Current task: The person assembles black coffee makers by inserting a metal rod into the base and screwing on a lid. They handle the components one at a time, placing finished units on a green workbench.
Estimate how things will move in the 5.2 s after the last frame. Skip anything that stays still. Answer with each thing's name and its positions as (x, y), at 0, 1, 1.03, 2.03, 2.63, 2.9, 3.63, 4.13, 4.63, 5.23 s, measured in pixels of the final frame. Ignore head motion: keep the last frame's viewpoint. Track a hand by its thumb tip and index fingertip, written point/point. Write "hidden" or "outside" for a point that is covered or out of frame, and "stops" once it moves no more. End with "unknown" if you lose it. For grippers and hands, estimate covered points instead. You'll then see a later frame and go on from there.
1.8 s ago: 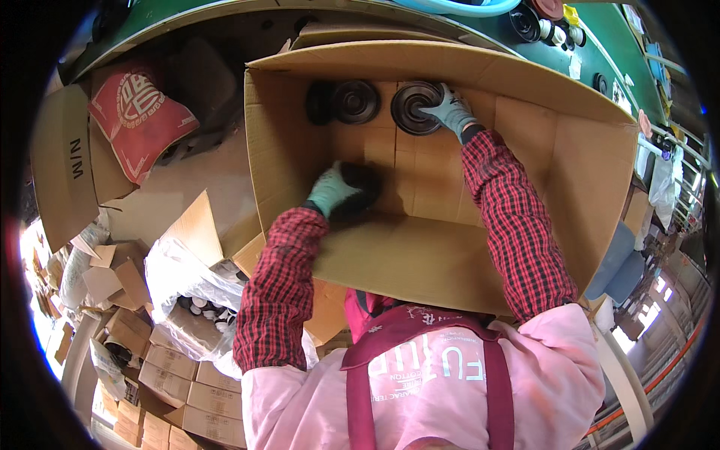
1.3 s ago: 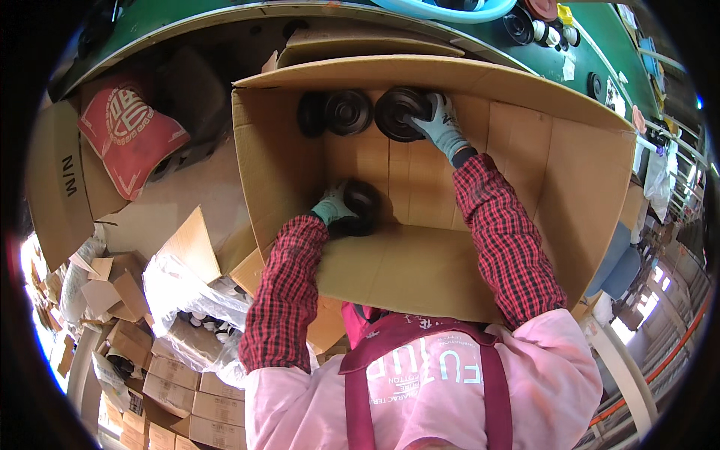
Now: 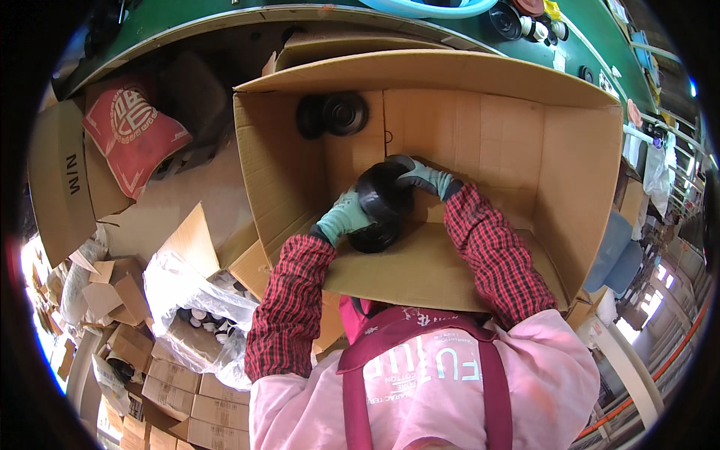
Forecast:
stack of black round lids: (375, 219) (379, 225) (380, 228) (361, 235) (330, 193) (314, 160) (225, 68) outside outside outside
stack of black round lids: (390, 183) (438, 197) (442, 197) (456, 236) (370, 190) (369, 156) (298, 30) outside outside outside
short stack of black round lids: (394, 177) (434, 202) (438, 202) (450, 208) hidden hidden hidden hidden hidden hidden
left hand: (377, 222)/(375, 190) (375, 234)/(370, 178) (375, 238)/(369, 179) (341, 241)/(334, 183) (320, 191)/(329, 162) (280, 155)/(302, 133) (214, 87)/(258, 53) outside outside unknown
right hand: (394, 185)/(384, 161) (416, 210)/(407, 198) (418, 208)/(410, 198) (447, 200)/(427, 176) (382, 194)/(385, 143) (391, 152)/(376, 124) (329, 10)/outside outside outside outside

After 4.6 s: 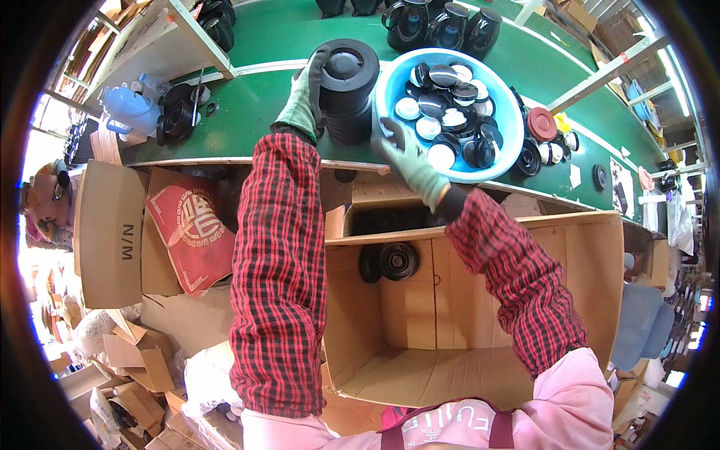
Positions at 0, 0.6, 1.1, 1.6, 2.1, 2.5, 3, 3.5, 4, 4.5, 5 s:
small stack of black round lids: (397, 261) (397, 261) (397, 261) (397, 261) (397, 261) (397, 261) (399, 268) (370, 257) (443, 132) hidden hidden
large open cardboard box: (470, 309) (470, 309) (470, 309) (470, 309) (470, 309) (470, 309) (470, 309) (470, 309) (466, 295) (501, 303) outside
left hand: (327, 47)/(332, 56) (321, 50)/(328, 76) (313, 53)/(329, 71) (321, 64)/(307, 74) (345, 155)/(330, 142) (381, 273)/(353, 256) (405, 288)/(385, 270) (378, 274)/(338, 243) (338, 267)/(291, 251) (372, 379)/(361, 374) outside
right hand: (379, 142)/(384, 121) (379, 51)/(371, 65) (371, 54)/(366, 63) (365, 99)/(374, 78) (351, 96)/(363, 61) (385, 248)/(378, 227) (404, 264)/(410, 242) (437, 298)/(421, 288) (595, 331)/(625, 308) (602, 303)/(607, 285) (572, 327)/(576, 301)

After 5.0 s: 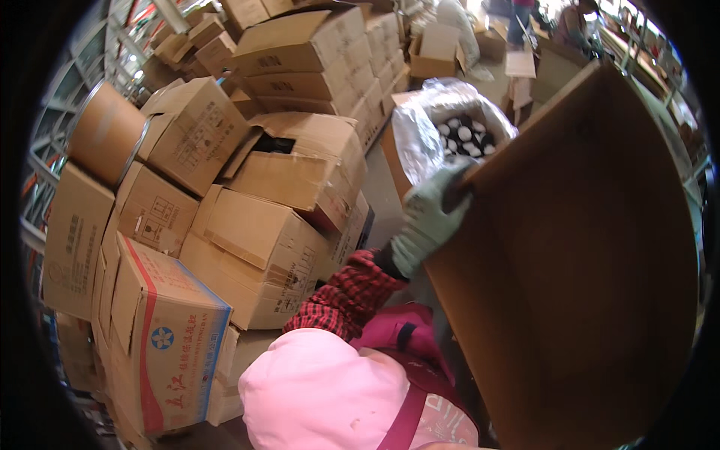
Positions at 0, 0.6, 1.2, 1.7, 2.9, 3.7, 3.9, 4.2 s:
large open cardboard box: (568, 270) (339, 44) (200, 105) (96, 257) (193, 429) hidden hidden hidden
left hand: (468, 195)/(466, 166) (319, 121)/(280, 100) (213, 119)/(173, 149) (87, 313)/(74, 315) (197, 427)/(202, 424) (266, 391)/(268, 396) (278, 379)/(279, 382) (298, 333)/(300, 331)
right hand: (577, 401)/(586, 401) (464, 148)/(462, 140) (317, 91)/(315, 77) unknown

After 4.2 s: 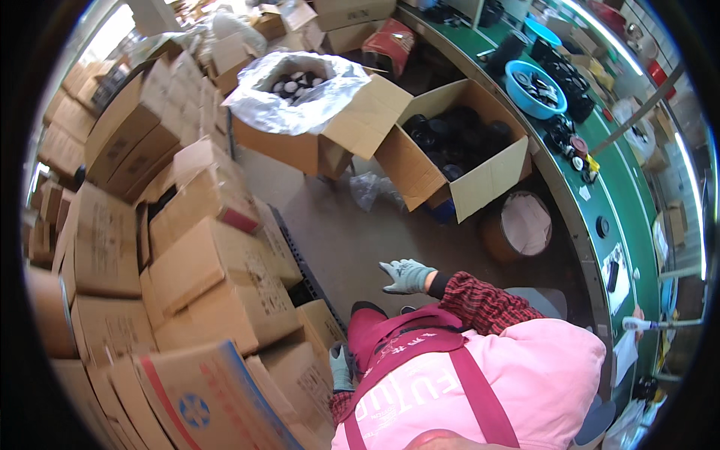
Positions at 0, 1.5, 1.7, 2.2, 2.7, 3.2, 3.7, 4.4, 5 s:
plastic-lined box of stoppers: (304, 109) (311, 100) (316, 88) (312, 87) (310, 94) (314, 96) (304, 64) (327, 58) (350, 27)
red cushion with gold emblem: (388, 46) (388, 46) (388, 46) (388, 46) (388, 46) (388, 46) (388, 46) (393, 53) (391, 61)
left hand: (344, 344)/(343, 343) (249, 145)/(248, 139) (255, 129)/(258, 126) (261, 130)/(261, 129) (303, 74)/(311, 68) (310, 75)/(311, 77) (301, 83)/(314, 79) (383, 39)/(379, 49) (379, 53)/(376, 64)
right hand: (385, 291)/(384, 264) (336, 180)/(341, 178) (347, 179)/(351, 177) (374, 158)/(376, 160) (293, 149)/(304, 159) (285, 153)/(287, 166) (293, 102)/(297, 106) (307, 77)/(317, 79) (337, 57)/(345, 61)

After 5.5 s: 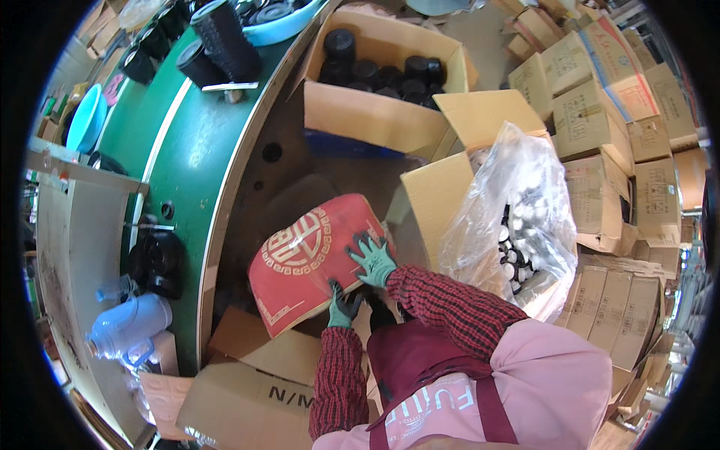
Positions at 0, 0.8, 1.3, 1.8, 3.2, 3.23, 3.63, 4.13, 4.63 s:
red cushion with gold emblem: (315, 259) (317, 245) (312, 255) (275, 262) stops
left hand: (347, 289)/(342, 278) (346, 265)/(325, 244) (332, 271)/(322, 258) (288, 294)/(267, 308) (248, 190)/(224, 167) (250, 193)/(230, 169) (255, 188)/(240, 163) (252, 186)/(236, 160) (165, 101)/(149, 91)
right hand: (359, 276)/(349, 249) (447, 276)/(445, 263) (449, 219)/(441, 224) (467, 176)/(456, 178) (374, 147)/(381, 129) (372, 147)/(380, 129) (370, 138)/(387, 127) (332, 100)/(334, 90) (287, 90)/(283, 78)

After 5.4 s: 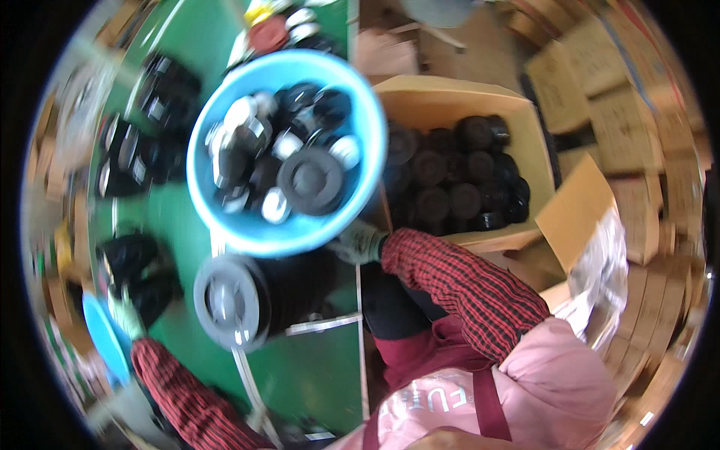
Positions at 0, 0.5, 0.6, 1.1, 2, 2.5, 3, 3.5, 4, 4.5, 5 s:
black jug with steel liner: (148, 299) (250, 395) (265, 418) (274, 437) (270, 426) (268, 421) stops
black jug with steel liner: (127, 256) (216, 365) (236, 380) (250, 397) (258, 397) stops
black jug with steel liner: (116, 178) (116, 178) (116, 178) (116, 178) (129, 146) (119, 217) (131, 401) (329, 446) (322, 426) (322, 445) (322, 449)
black jug with steel liner: (116, 137) (116, 137) (116, 137) (116, 137) (140, 109) (106, 168) (75, 369) (342, 431) (338, 401) (364, 410) (389, 421)
left hand: (124, 285)/(113, 280) (238, 398)/(222, 394) (264, 407)/(246, 405) (252, 411)/(233, 409) (134, 129)/(117, 130) (99, 188)/(90, 194) (92, 409)/(78, 395) (347, 438)/(328, 441) (351, 421)/(335, 413) (349, 442)/outside (363, 430)/(350, 412)
right hand: (332, 249)/(321, 241) (351, 226)/(336, 214) (351, 224)/(335, 212) (343, 233)/(328, 214) (352, 271)/(338, 257) (330, 263)/(316, 250) (316, 230)/(307, 220) (377, 305)/(357, 275) (374, 390)/(358, 394) (398, 400)/(394, 396) (418, 425)/(406, 405)

